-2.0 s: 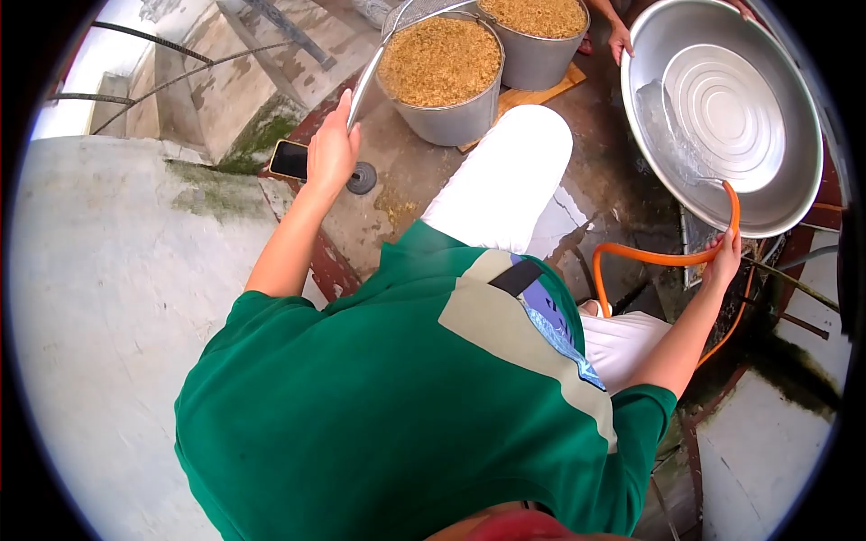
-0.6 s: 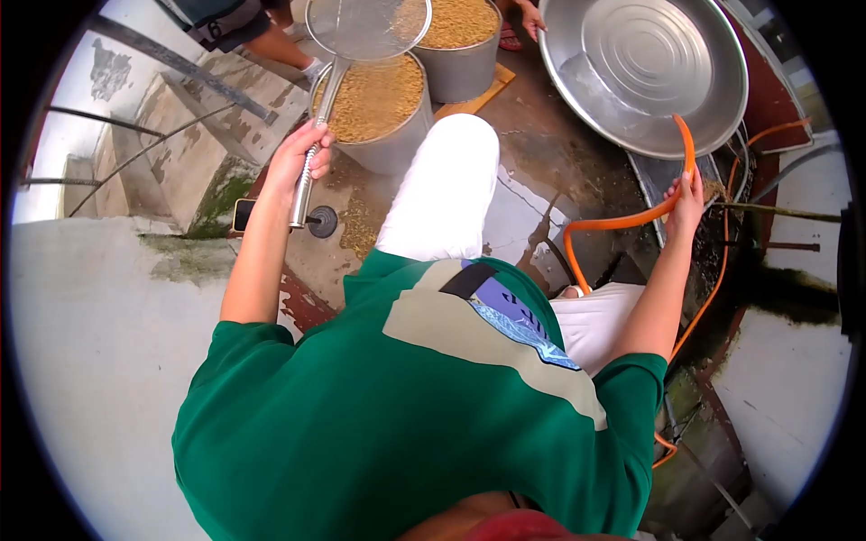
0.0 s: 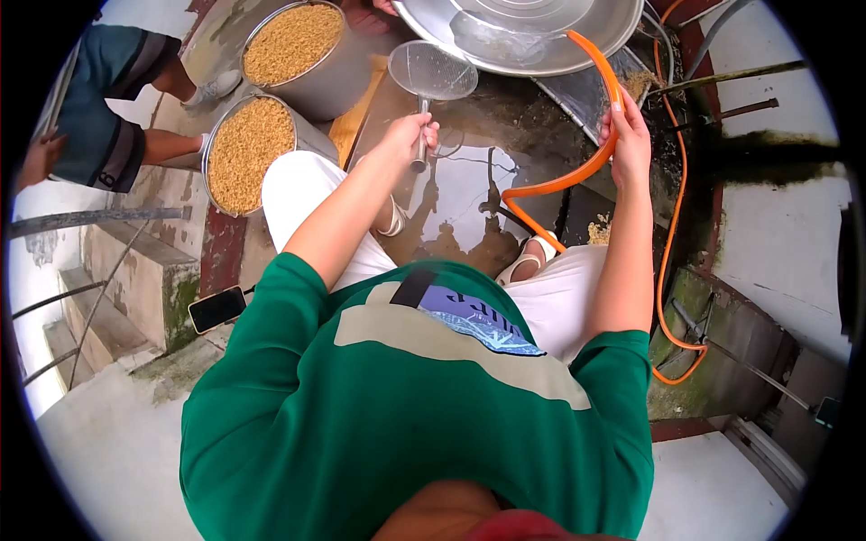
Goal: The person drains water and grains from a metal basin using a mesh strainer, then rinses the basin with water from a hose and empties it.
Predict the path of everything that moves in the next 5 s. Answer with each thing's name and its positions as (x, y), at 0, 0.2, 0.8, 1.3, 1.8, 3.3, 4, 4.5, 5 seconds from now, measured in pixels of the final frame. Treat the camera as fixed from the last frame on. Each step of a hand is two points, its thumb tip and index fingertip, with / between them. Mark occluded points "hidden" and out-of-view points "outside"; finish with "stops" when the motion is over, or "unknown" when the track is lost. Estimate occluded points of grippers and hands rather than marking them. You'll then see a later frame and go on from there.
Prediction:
metal mesh strainer with handle: (426, 95) (454, 106) (471, 80) (475, 77) (476, 74) (179, 166) (186, 195) (194, 191) (206, 87)
orange water hose: (593, 165) (606, 168) (598, 172) (592, 175) (592, 170) (573, 163) (543, 148) stops
left hand: (429, 116)/(434, 125) (456, 121)/(460, 128) (469, 101)/(469, 107) (472, 99)/(471, 105) (471, 97)/(470, 103) (179, 230)/(185, 223) (209, 278)/(186, 252) (217, 274)/(197, 247) (219, 169)/(204, 135)

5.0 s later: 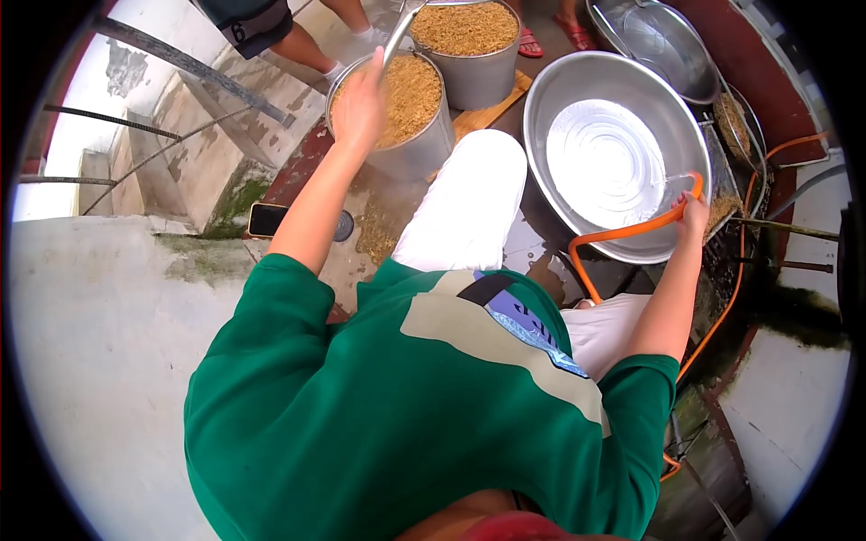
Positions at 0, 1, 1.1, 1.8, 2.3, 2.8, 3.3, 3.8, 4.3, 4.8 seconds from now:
metal mesh strainer with handle: (407, 16) outside (421, 8) (588, 56) (633, 170) (663, 162) (703, 201) (704, 204) (746, 213) (744, 253)
orange water hose: (647, 226) (543, 241) stops
left hand: (377, 93)/(382, 56) (418, 63)/(414, 45) (413, 62)/(416, 54) (553, 96)/(555, 72) (603, 189)/(614, 173) (657, 198)/(654, 200) (685, 231)/(666, 241) (393, 179)/(393, 177) (483, 99)/(483, 78) (547, 164)/(546, 172)
right hand: (686, 190)/(687, 187) (673, 160)/(690, 157) (676, 163)/(683, 158) (716, 197)/(711, 191) (747, 269)/(745, 261) (723, 247)/(717, 249) (691, 214)/(678, 208) (696, 220)/(688, 218) (731, 237)/(724, 227) (738, 256)/(734, 251)

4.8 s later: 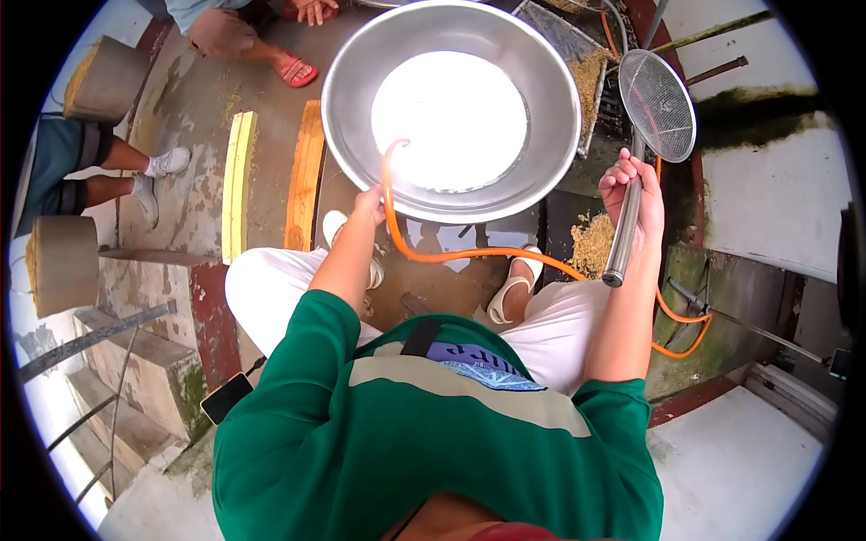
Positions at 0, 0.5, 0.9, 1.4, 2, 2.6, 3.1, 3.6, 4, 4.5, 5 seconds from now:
metal mesh strainer with handle: (641, 133) (642, 138) (643, 147) (623, 143) (525, 98) (428, 67) outside hidden hidden hidden hidden
orange water hose: (410, 254) (410, 254) (410, 254) (410, 254) (410, 254) (410, 254) (410, 254) (410, 254) (472, 269) (552, 262) (547, 204)
large deep steel basin: (451, 114) (437, 151) stops
left hand: (383, 183)/(389, 188) (372, 233)/(377, 233) (383, 236)/(388, 244) (457, 213)/(461, 215) (452, 272)/(460, 244) (402, 145)/(400, 144) outside (422, 222)/(417, 195) (495, 235)/(484, 205) (438, 195)/(411, 178) (355, 206)/(327, 212)
right hand: (634, 157)/(626, 153) (639, 159)/(635, 161) (640, 170)/(638, 178) (603, 166)/(589, 168) (574, 165)/(562, 162) (605, 194)/(596, 192) (588, 169)/(580, 164) (600, 177)/(590, 172) (528, 208)/(541, 189) (587, 184)/(581, 181) (574, 109)/(577, 110)

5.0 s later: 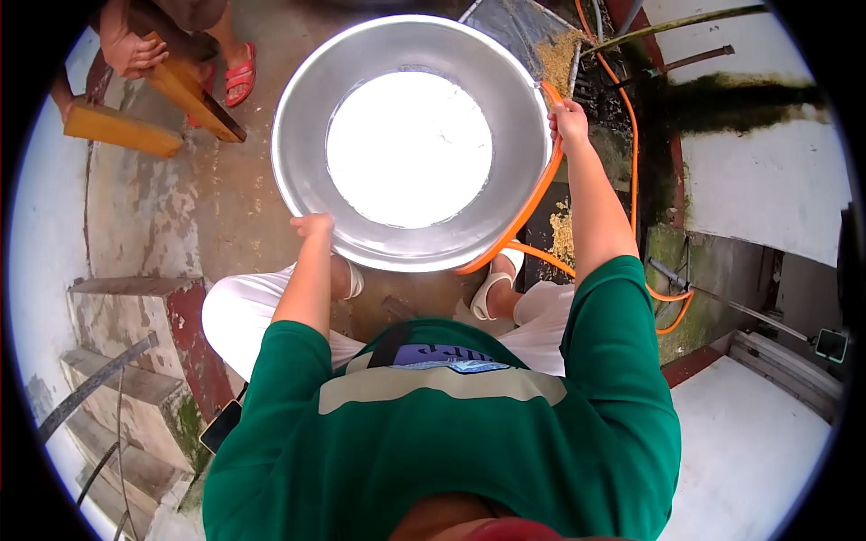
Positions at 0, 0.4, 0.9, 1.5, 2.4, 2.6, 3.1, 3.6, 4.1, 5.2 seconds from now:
orange water hose: (530, 206) (492, 163) (424, 145) (401, 210) (552, 328) (553, 313) (567, 288) (607, 306) (609, 301) (609, 243)
large deep steel basin: (410, 145) (404, 147) (405, 147) (404, 150) (411, 154) (412, 152) (419, 145) (441, 122) (446, 102) (385, 67)
left hand: (327, 216)/(297, 225) (322, 224)/(300, 223) (324, 224)/(299, 225) (263, 229)/(277, 234) (421, 258)/(414, 232) (425, 279)/(426, 254) (438, 262)/(440, 251) (511, 196)/(518, 169) (522, 74)/(510, 73) outside
right hand: (556, 102)/(558, 102) (481, 43)/(485, 42) (369, 49)/(367, 41) (312, 173)/(305, 169) (566, 268)/(564, 253) (578, 252)/(578, 236) (599, 235)/(595, 213) (650, 261)/(651, 235) (662, 250)/(661, 216) (584, 104)/(550, 67)

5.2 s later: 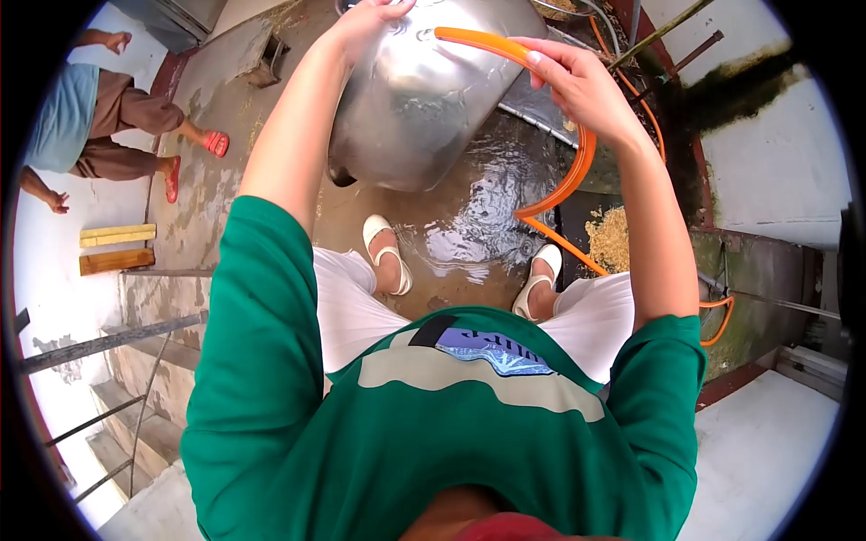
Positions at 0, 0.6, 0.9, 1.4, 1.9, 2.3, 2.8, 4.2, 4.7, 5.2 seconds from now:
orange water hose: (583, 157) (516, 214) (547, 230) (596, 143) (606, 188) (650, 198) (659, 205) (636, 189) (673, 245) (612, 223)
large deep steel basin: (426, 84) (375, 104) (369, 94) (382, 81) (397, 107) (437, 75) (433, 90) (423, 109) (463, 182) (418, 171)
left hand: (419, 3)/(423, 7) (323, 17)/(333, 10) (296, 21)/(305, 24) outside (442, 12)/(426, 3) outside (280, 81)/(284, 83) (283, 110)/(287, 109) (344, 158)/(350, 152) (298, 157)/(297, 145)
right hand: (534, 62)/(514, 48) (501, 197)/(492, 178) (515, 153)/(502, 133) (576, 44)/(565, 32) (601, 102)/(589, 90) (666, 116)/(652, 98) (679, 124)/(667, 108) (634, 117)/(620, 105) (647, 165)/(632, 156) (591, 148)/(584, 142)

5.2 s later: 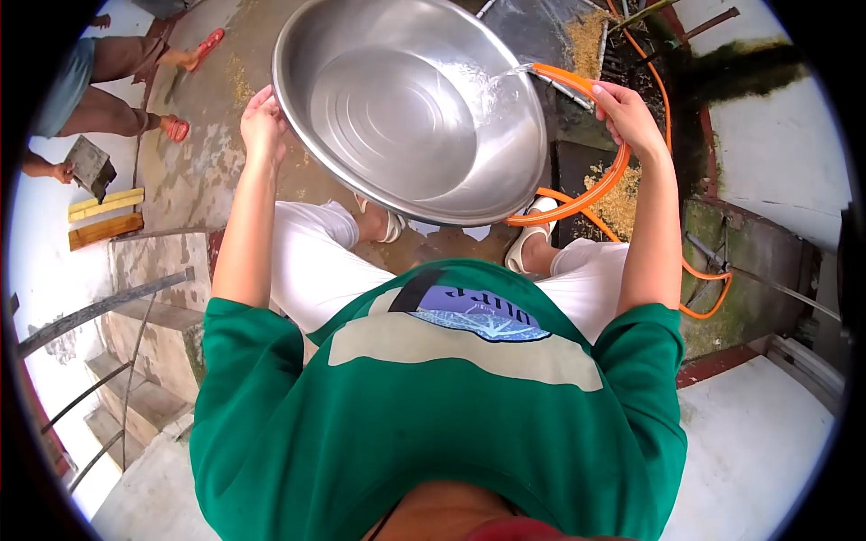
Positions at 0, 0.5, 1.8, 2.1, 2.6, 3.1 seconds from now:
orange water hose: (616, 170) (584, 110) (658, 57) (657, 44) outside outside
large deep steel basin: (406, 108) (420, 42) hidden hidden hidden hidden
left hand: (278, 96)/(278, 85) outside unknown
right hand: (595, 88)/(588, 84) (568, 52)/(562, 51) outside outside outside outside

